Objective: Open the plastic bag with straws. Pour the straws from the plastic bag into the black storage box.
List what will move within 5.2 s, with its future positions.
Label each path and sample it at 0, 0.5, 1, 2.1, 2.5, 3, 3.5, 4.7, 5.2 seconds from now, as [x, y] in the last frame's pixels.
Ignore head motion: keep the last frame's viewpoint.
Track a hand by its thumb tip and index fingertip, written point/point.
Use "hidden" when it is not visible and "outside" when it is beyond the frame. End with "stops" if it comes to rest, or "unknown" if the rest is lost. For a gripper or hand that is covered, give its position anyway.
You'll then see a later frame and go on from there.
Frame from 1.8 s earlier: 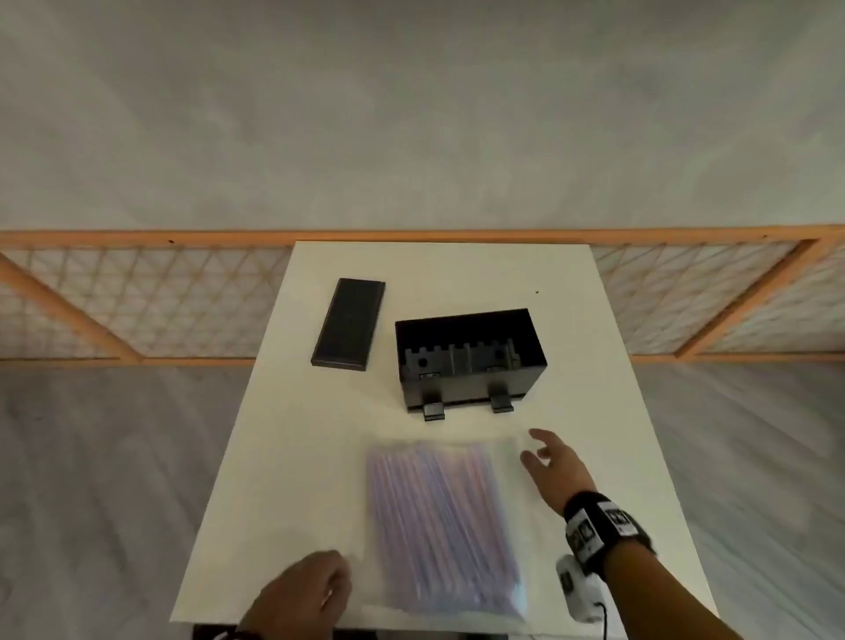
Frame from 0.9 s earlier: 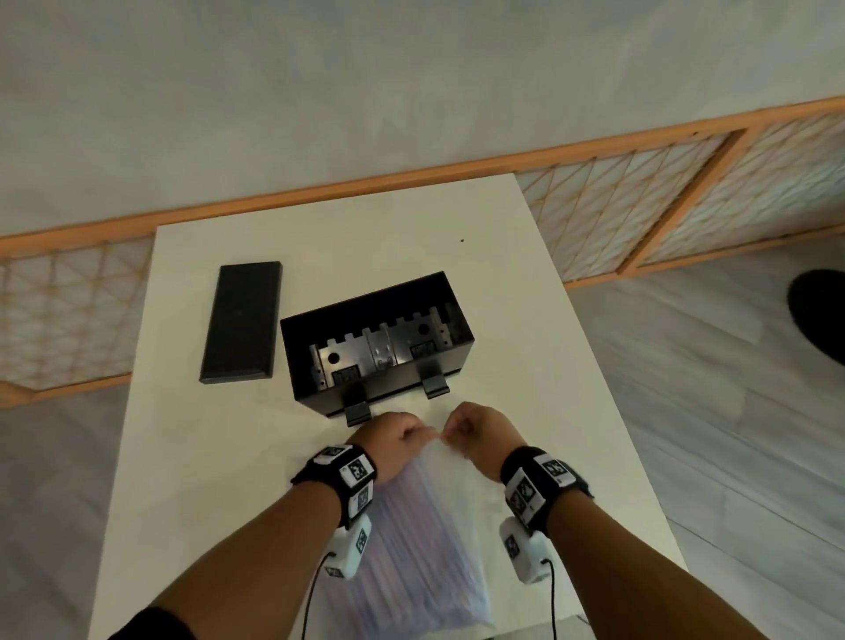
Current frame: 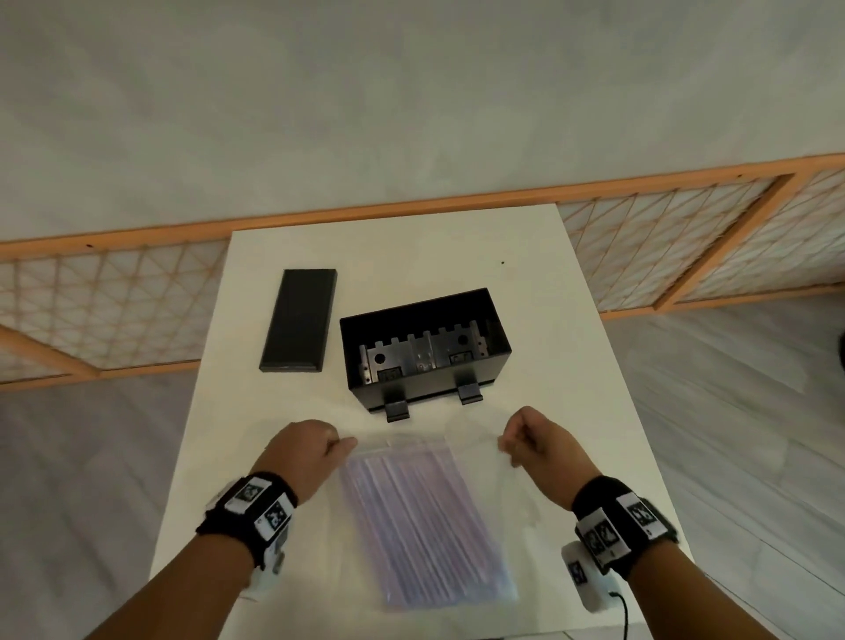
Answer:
clear plastic bag: [425, 520] [416, 507] [394, 539] [404, 514] [421, 533] [411, 536] [407, 535] [391, 493] [402, 431]
bunch of pink and blue striped straws: [422, 527] [421, 507] [392, 539] [411, 516] [423, 522] [418, 505] [410, 491] [399, 442] [411, 396]
left hand: [354, 439]/[327, 467] [359, 469]/[360, 434] [333, 479]/[349, 508] [325, 441]/[381, 475] [377, 474]/[393, 474] [378, 505]/[397, 469] [410, 595]/[365, 462] [389, 421]/[403, 415] [405, 347]/[435, 362]
right hand: [505, 439]/[512, 444] [454, 441]/[466, 442] [450, 471]/[446, 508] [451, 496]/[431, 444] [455, 595]/[436, 468] [409, 565]/[398, 479] [423, 537]/[412, 495] [422, 416]/[413, 362] [421, 448]/[394, 347]

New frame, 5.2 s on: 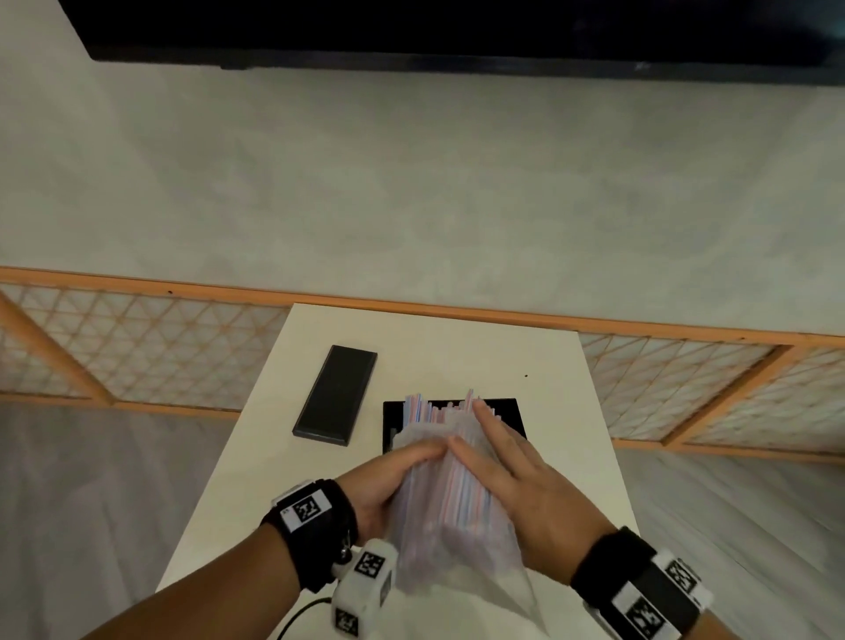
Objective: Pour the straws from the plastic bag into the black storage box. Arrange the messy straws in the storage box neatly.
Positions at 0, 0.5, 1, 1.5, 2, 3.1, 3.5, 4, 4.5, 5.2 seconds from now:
clear plastic bag: [452, 515] [475, 417] [458, 373] [429, 382] [445, 357] [276, 531] [281, 532] [265, 528] stops
bunch of pink and blue striped straws: [446, 486] [465, 415] [453, 392] [438, 415] [446, 419] [423, 418] [423, 418] [423, 418] [423, 418] [407, 445]
black storage box: [499, 416] [499, 416] [499, 416] [499, 416] [499, 416] [499, 416] [499, 416] [499, 416] [442, 458] [450, 488]
single striped straw: hidden hidden hidden hidden hidden [396, 511] [396, 511] [396, 511] [391, 532] [373, 557]
left hand: [457, 441]/[475, 458] [440, 357]/[463, 397] [424, 332]/[453, 391] [406, 445]/[418, 403] [439, 360]/[443, 367] [260, 524]/[250, 546] [259, 529]/[245, 609] [298, 569]/[269, 598] [392, 506]/[377, 539] [373, 588]/[354, 610]
right hand: [466, 533]/[456, 440] [484, 433]/[478, 424] [450, 392]/[455, 364] [464, 402]/[472, 382] [478, 365]/[480, 369] outside outside [418, 509]/[412, 485] [429, 491]/[426, 493] [411, 508]/[411, 517]

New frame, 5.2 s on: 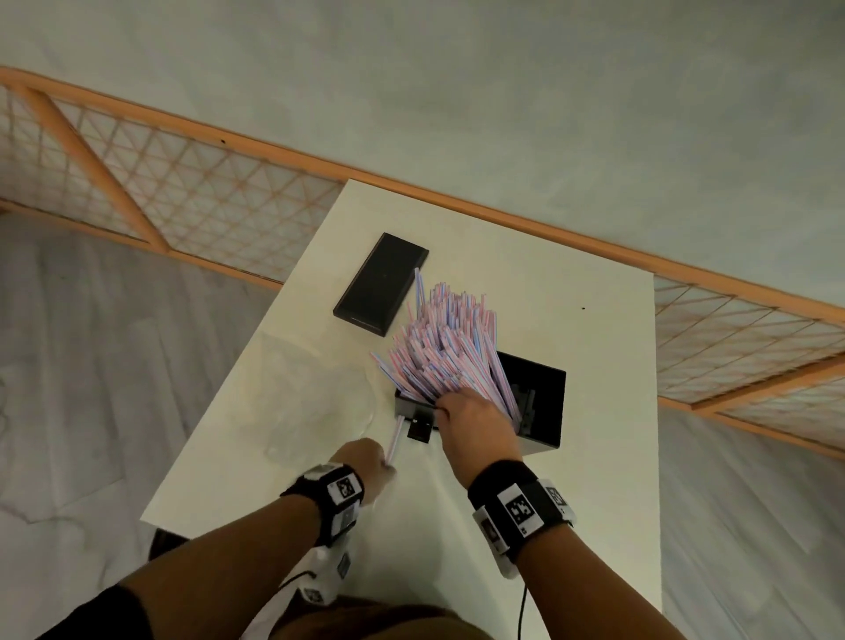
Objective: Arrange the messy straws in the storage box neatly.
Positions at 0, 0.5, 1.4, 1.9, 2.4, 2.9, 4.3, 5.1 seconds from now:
single striped straw: [395, 442] [402, 477] [457, 370] hidden hidden hidden hidden hidden
single striped straw: hidden hidden hidden hidden hidden hidden [440, 424] [447, 463]
left hand: [391, 467]/[370, 481] [375, 509]/[345, 524] [418, 374]/[413, 370] [441, 415]/[427, 396] [440, 384]/[436, 397] [435, 361]/[431, 372] [426, 396]/[434, 397] [428, 406]/[433, 403]
right hand: [443, 409]/[440, 417] [442, 413]/[433, 403] [500, 385]/[501, 390] [480, 404]/[486, 404] [479, 382]/[495, 395] [452, 395]/[450, 391] [484, 386]/[475, 384] [424, 434]/[417, 412]

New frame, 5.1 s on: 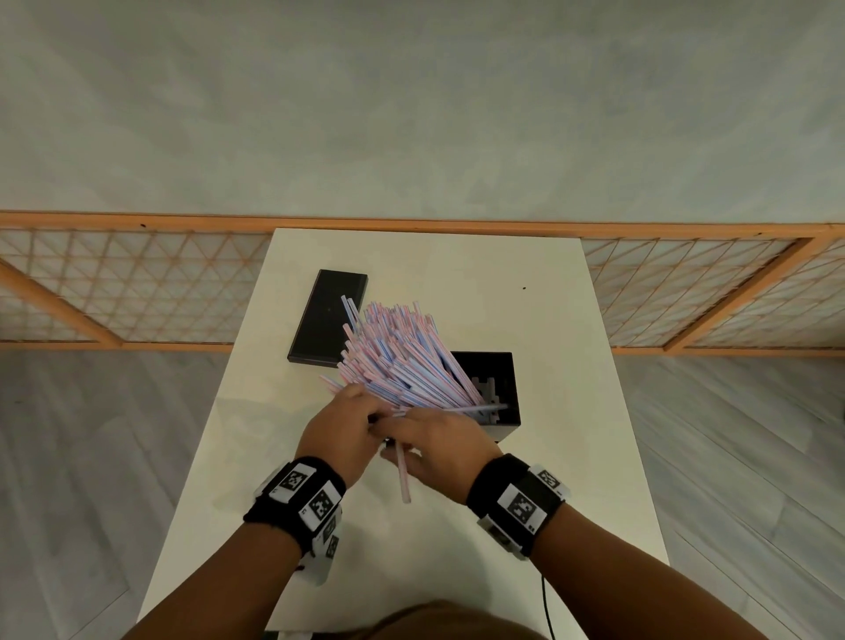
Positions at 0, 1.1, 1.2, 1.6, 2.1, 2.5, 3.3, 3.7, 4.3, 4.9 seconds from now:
single striped straw: [403, 471] [402, 533] [402, 533] [401, 533] [409, 470] [403, 426] hidden hidden hidden hidden
left hand: [388, 422]/[392, 418] [388, 415]/[393, 414] [377, 423]/[383, 422] [409, 435]/[420, 416] [361, 396]/[373, 390] [364, 414]/[373, 407] [393, 416]/[381, 415] [405, 397]/[384, 389] [379, 370]/[381, 365] [372, 385]/[353, 369]
right hand: [385, 451]/[374, 432] [425, 453]/[430, 457] [415, 496]/[408, 487] [427, 525]/[413, 515] [460, 475]/[451, 468] [462, 410]/[454, 415] [404, 412]/[412, 414] [405, 404]/[409, 406] [395, 418]/[396, 380] [436, 407]/[433, 404]

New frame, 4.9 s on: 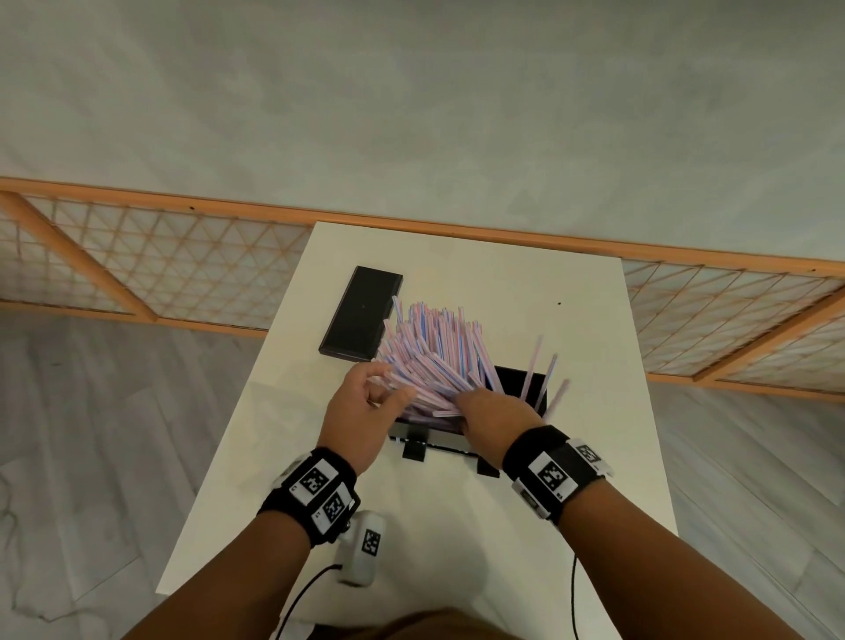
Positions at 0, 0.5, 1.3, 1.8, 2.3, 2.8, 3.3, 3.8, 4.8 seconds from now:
left hand: [408, 386]/[389, 368] [390, 385]/[356, 370] [379, 360]/[375, 378] [288, 290]/[298, 303] [397, 365]/[404, 374] [404, 369]/[402, 378] [327, 349]/[332, 355] [390, 339]/[382, 337] [410, 421]/[440, 406]
right hand: [466, 415]/[463, 411] [435, 412]/[438, 421] [429, 426]/[430, 419] [453, 403]/[457, 373] [477, 418]/[486, 383] [461, 417]/[453, 406] [466, 420]/[468, 422] [504, 384]/[517, 395] [485, 380]/[505, 370]

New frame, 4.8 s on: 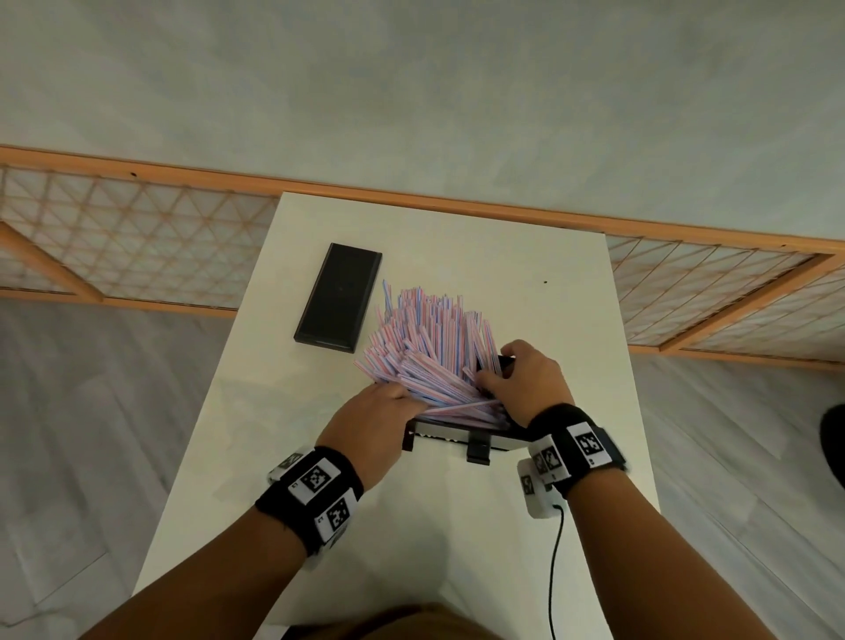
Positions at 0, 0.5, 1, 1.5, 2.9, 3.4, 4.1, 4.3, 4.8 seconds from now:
bunch of pink and blue striped straws: [430, 356] [422, 361] [419, 367] [414, 365] [421, 368] [419, 359] [413, 355] stops
single striped straw: hidden hidden [455, 546] [455, 546] [429, 526] hidden hidden hidden hidden
left hand: [402, 420]/[433, 401] [398, 416]/[427, 406] [399, 419]/[408, 412] [402, 421]/[402, 412] [391, 428]/[396, 417] [380, 403]/[392, 398] [452, 444]/[457, 442] [435, 427]/[430, 419] [432, 437]/[431, 423]
right hand: [479, 372]/[499, 360] [509, 360]/[509, 355] [494, 336]/[487, 327] [453, 388]/[459, 395] [434, 507]/[425, 497] [458, 415]/[462, 412] [455, 415]/[463, 413] [447, 418]/[452, 414] [440, 431]/[450, 418]

